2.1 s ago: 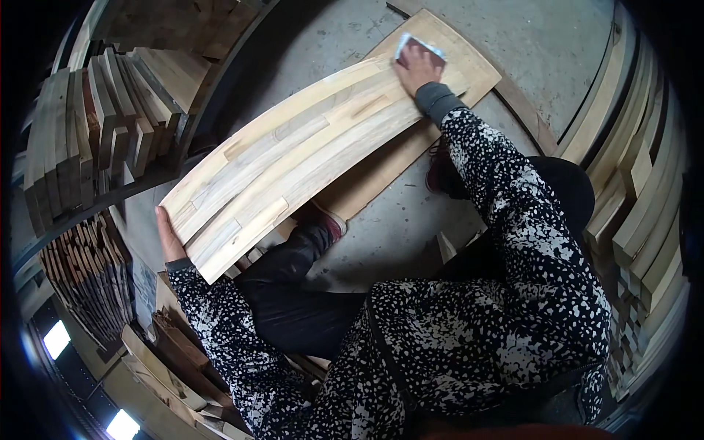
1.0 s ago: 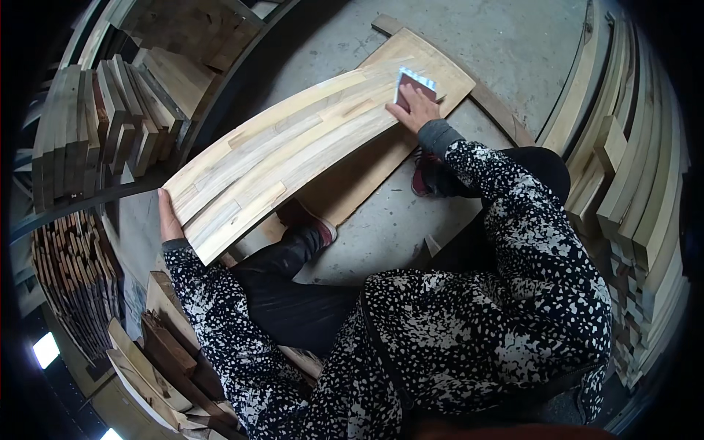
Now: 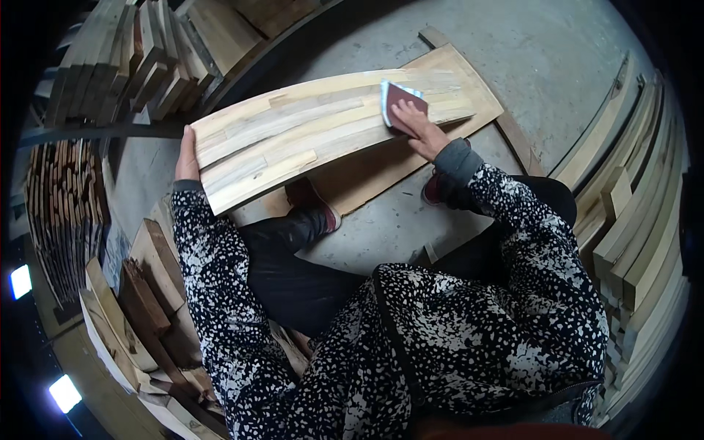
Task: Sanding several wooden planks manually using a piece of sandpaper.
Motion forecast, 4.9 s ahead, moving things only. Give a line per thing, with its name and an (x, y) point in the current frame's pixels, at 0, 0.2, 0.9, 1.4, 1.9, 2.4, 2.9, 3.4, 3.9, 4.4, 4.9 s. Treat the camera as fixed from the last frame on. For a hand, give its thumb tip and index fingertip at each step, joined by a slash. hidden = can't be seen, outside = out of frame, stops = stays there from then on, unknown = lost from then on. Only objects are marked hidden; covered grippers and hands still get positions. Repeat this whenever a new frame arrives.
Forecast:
folded maroon sandpaper: (405, 109) (394, 122) (271, 169) (256, 160) (431, 108) (355, 115) (399, 102) (449, 76) (462, 79) (223, 138) (290, 118)
left hand: (187, 126)/(211, 127) (191, 126)/(211, 128) (194, 119)/(219, 124) (200, 113)/(218, 117) (201, 116)/(216, 119) (187, 134)/(209, 133) (183, 138)/(208, 133) (187, 134)/(214, 131) (187, 134)/(215, 130) (186, 136)/(218, 131) (182, 128)/(219, 128)
right hand: (415, 140)/(395, 107) (416, 146)/(390, 122) (306, 190)/(249, 183) (299, 184)/(237, 172) (443, 136)/(426, 104) (383, 140)/(345, 117) (418, 131)/(389, 102) (447, 96)/(442, 71) (452, 86)/(454, 75) (251, 172)/(218, 141) (310, 159)/(287, 126)

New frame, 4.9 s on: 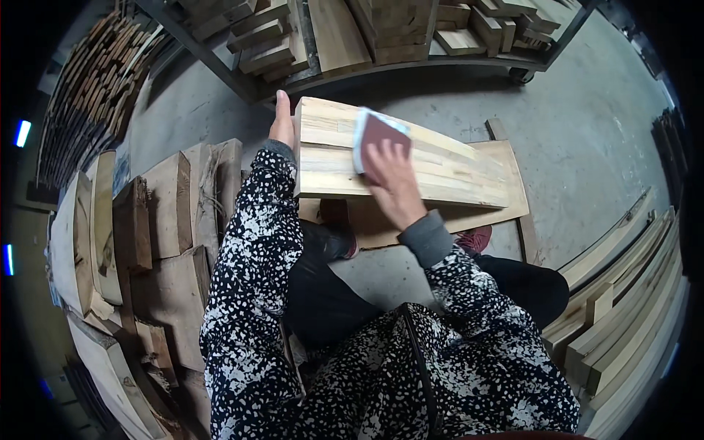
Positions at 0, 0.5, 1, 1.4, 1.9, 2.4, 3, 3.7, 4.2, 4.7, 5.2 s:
laminated wooden plank with dark streak: (409, 159) (390, 157) (394, 164) (395, 169) (409, 162) (424, 184) (461, 182) (423, 170) (437, 172) (428, 172) (392, 202)
folded maroon sandpaper: (382, 143) (481, 192) (443, 178) (421, 180) (471, 228) (470, 230) (355, 161) (469, 164) (532, 176) (509, 158) (483, 217)
left hand: (279, 93)/(303, 115) (280, 91)/(309, 115) (285, 98)/(307, 116) (298, 119)/(300, 126) (327, 112)/(319, 102) (358, 192)/(351, 133) (373, 190)/(366, 130) (313, 159)/(298, 110) (334, 165)/(317, 112) (361, 159)/(346, 124) (304, 184)/(304, 183)
right hand: (379, 186)/(378, 148) (461, 209)/(471, 185) (439, 216)/(442, 182) (427, 213)/(426, 182) (487, 219)/(485, 220) (498, 217)/(503, 212) (400, 210)/(385, 158) (482, 199)/(484, 168) (522, 189)/(523, 176) (513, 178)/(516, 165) (497, 227)/(490, 221)

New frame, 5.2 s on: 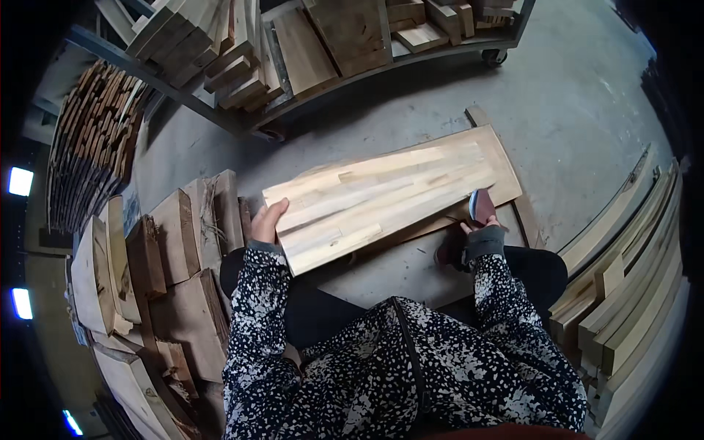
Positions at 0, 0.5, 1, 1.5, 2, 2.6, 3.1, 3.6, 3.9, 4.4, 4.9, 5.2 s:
laminated wooden plank with dark streak: (380, 203) (375, 244) (278, 209) (308, 146) (325, 96) (313, 52) (313, 47) (310, 52) (315, 57) (305, 43) stops
folded maroon sandpaper: (481, 207) (473, 200) (370, 119) (388, 123) (481, 173) (495, 183) (493, 180) (497, 182) (496, 182) (477, 171) (454, 143) hidden
left hand: (289, 197)/(292, 196) (305, 309)/(298, 289) (258, 331)/(249, 307) (315, 230)/(326, 220) (324, 173)/(345, 162) (305, 103)/(325, 96) (299, 84)/(314, 85) (295, 67)/(303, 71) (296, 68)/(299, 73) (261, 73)/(259, 75) (119, 113)/(120, 89) (105, 285)/(99, 276)
right hand: (495, 215)/(488, 211) (475, 203)/(457, 201) (371, 124)/(360, 129) (397, 131)/(392, 133) (494, 185)/(484, 182) (507, 195)/(498, 191) (505, 191)/(496, 188) (509, 191)/(499, 189) (510, 192)/(499, 190) (498, 184)/(488, 179) (471, 154)/(460, 151) (493, 123)/(485, 119)

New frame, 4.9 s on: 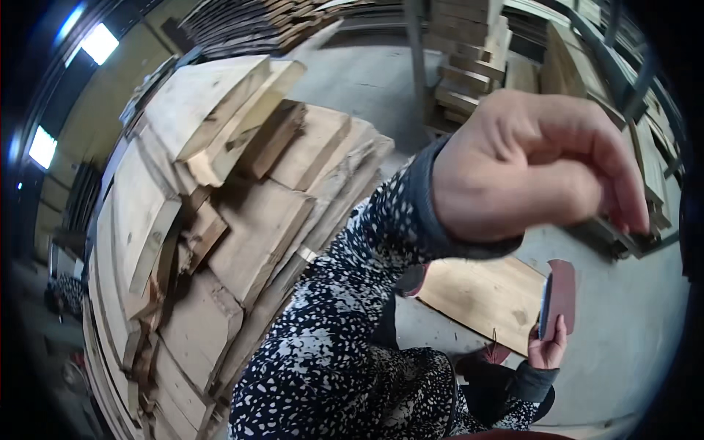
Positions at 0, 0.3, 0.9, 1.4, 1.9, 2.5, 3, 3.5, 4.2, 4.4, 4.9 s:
folded maroon sandpaper: (559, 299) hidden hidden hidden hidden hidden (631, 247) (647, 198) (634, 213) (625, 256) (566, 394)
pale laminated wooden plank: (645, 169) (645, 169) (645, 169) (645, 169) (645, 169) (645, 169) (645, 169) (643, 155) (651, 162) (659, 189) (645, 325)
left hand: (598, 172)/(620, 181) (469, 240)/(510, 247) (512, 236)/(551, 240) (371, 223)/(436, 200) (454, 229)/(505, 216) (459, 228)/(502, 209) (542, 256)/(549, 248) (514, 243)/(517, 231) (510, 251)/(515, 237) (507, 272)/(515, 257) (583, 304)/(582, 323)
right hand: (561, 316)/(557, 307) (584, 306)/(581, 298) (578, 318)/(574, 310) (578, 320)/(573, 313) (575, 316)/(571, 309) (577, 320)/(574, 316) (633, 254)/(632, 252) (651, 198)/(652, 207) (639, 221)/(638, 222) (629, 267)/(629, 265) (572, 411)/(579, 409)

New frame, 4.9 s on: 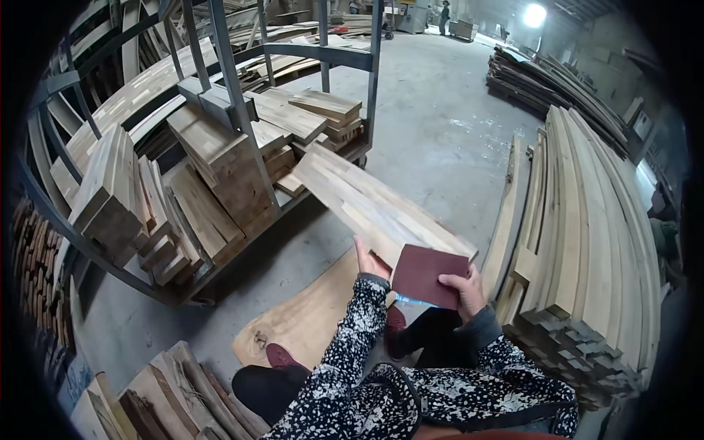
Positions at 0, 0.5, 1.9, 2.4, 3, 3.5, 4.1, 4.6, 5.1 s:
folded maroon sandpaper: (430, 276) (467, 323) (290, 289) (238, 349) (196, 345) (259, 303) (326, 277) (282, 294) (274, 304)
pale laminated wooden plank: (380, 211) (396, 318) (256, 327) (266, 329) (258, 316) (247, 328) (254, 326) (260, 334) (258, 336)
left hand: (363, 241)/(383, 239) (400, 297)/(422, 288) (169, 336)/(182, 324) (173, 358)/(186, 353) (157, 339)/(172, 338) (169, 341)/(176, 345) (171, 336)/(178, 341) (163, 350)/(169, 355) (160, 350)/(167, 352)
right hand: (449, 270)/(453, 258) (485, 322)/(483, 295) (302, 297)/(292, 280) (260, 370)/(235, 349) (220, 375)/(194, 351) (260, 327)/(255, 306) (306, 290)/(308, 273) (293, 319)/(282, 296) (282, 327)/(274, 302)

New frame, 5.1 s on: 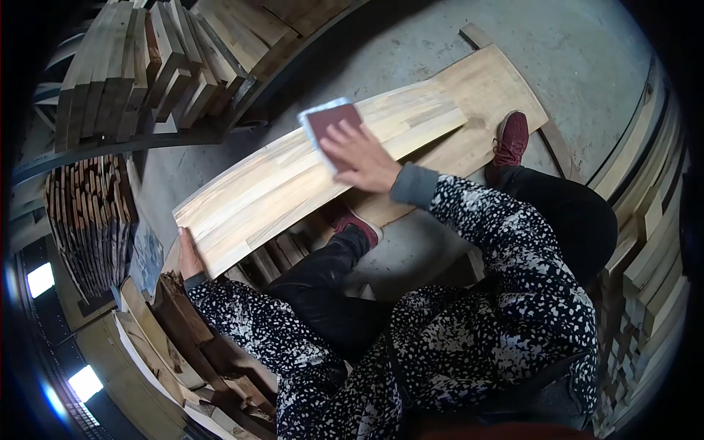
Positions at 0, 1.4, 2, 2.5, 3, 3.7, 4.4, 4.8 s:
folded maroon sandpaper: (334, 133) (397, 115) (402, 112) (205, 218) (301, 131) (410, 88) (444, 92) (357, 115)
pale laminated wooden plank: (313, 170) (293, 173) (272, 165) (291, 161) (274, 168) (298, 158) (300, 154) hidden
left hand: (180, 228)/(194, 220) (166, 231)/(189, 207) (169, 216)/(190, 198) (157, 227)/(185, 194) (154, 229)/(182, 204) (150, 234)/(179, 205) (137, 248)/(166, 219) unknown
right hand: (344, 166)/(335, 130) (398, 144)/(391, 120) (392, 142)/(386, 117) (240, 246)/(206, 215) (304, 169)/(297, 134) (383, 108)/(384, 86) (429, 109)/(431, 92) (381, 139)/(365, 123)

